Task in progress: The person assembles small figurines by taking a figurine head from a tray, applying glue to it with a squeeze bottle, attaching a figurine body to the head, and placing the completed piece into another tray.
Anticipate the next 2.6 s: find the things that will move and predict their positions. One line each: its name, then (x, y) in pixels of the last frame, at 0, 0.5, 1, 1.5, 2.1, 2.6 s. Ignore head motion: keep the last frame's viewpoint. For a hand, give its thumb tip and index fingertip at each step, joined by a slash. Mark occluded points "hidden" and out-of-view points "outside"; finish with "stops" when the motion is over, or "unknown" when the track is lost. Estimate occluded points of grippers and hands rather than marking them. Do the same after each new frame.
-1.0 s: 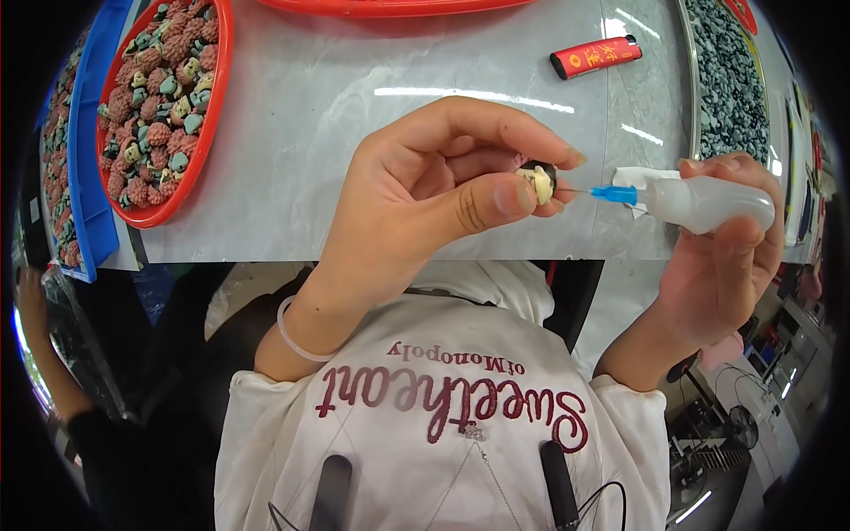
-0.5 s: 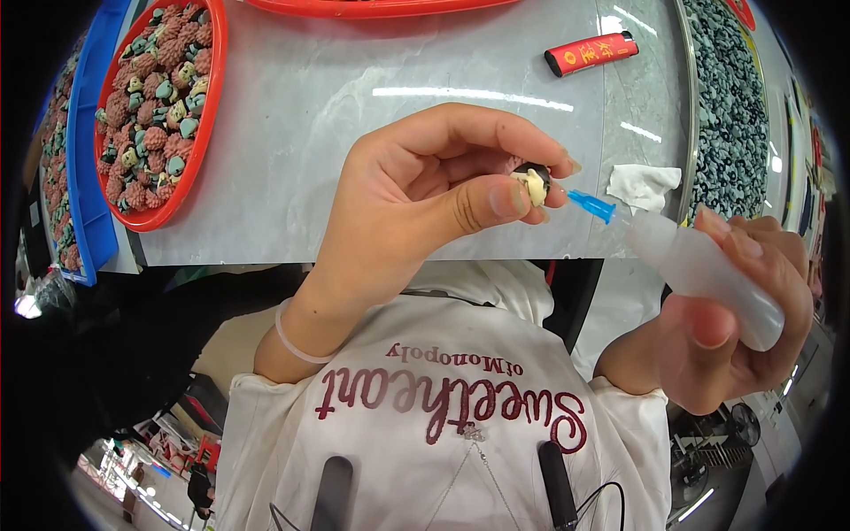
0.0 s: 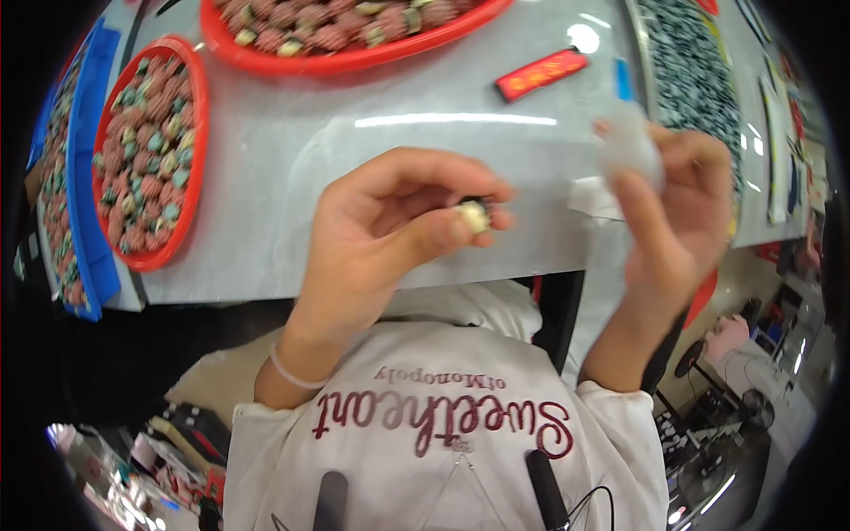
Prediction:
pink, black and cream figurine head: (474, 215) (470, 224) (475, 226) (475, 234) (488, 260) (488, 247)
glue squeeze bottle with blue needle tip: (630, 146) (560, 136) stops
teal and black figurine body: hidden hidden hidden (665, 212) (567, 220) (552, 239)
left hand: (465, 223)/(478, 181) (462, 238)/(471, 190) (470, 235)/(481, 195) (477, 250)/(476, 198) (495, 274)/(502, 223) (486, 264)/(485, 206)
right hand: (625, 175)/(662, 154) (664, 134)/(673, 102) (712, 149)/(713, 129) (680, 228)/(670, 188) (569, 237)/(592, 199) (556, 251)/(578, 227)

